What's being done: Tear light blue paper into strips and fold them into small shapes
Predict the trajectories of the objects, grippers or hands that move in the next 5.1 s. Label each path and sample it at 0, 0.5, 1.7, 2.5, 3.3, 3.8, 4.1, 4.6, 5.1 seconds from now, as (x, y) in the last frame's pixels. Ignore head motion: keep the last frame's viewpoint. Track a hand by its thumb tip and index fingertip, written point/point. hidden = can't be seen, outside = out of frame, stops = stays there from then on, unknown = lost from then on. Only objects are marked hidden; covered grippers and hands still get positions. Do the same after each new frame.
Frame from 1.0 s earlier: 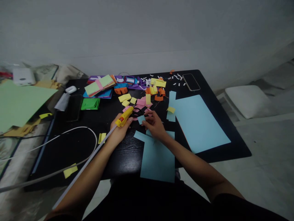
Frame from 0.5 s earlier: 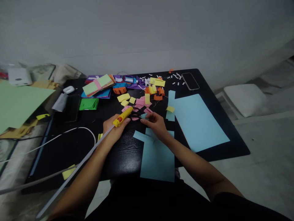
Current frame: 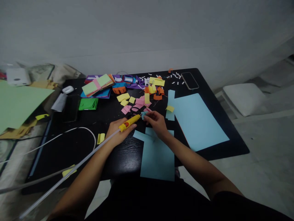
yellow hot glue gun with long glue stick: (129, 123) (129, 123) (131, 125) (119, 116) (124, 118) (124, 118) (120, 114) (123, 116) (128, 120)
small folded light blue paper piece: (143, 115) (142, 116) (144, 114) (142, 118) (137, 124) (138, 123) (139, 120) (142, 118) (144, 116)
left hand: (134, 124)/(126, 130) (134, 124)/(128, 129) (137, 127)/(130, 130) (118, 122)/(117, 117) (138, 126)/(129, 122) (138, 124)/(129, 121) (129, 116)/(127, 113) (129, 119)/(127, 117) (133, 121)/(131, 122)
right hand: (143, 116)/(146, 115) (141, 118)/(145, 116) (144, 115)/(146, 114) (141, 119)/(147, 116) (135, 128)/(139, 119) (137, 124)/(140, 119) (140, 122)/(141, 113) (143, 117)/(145, 116) (141, 118)/(147, 117)

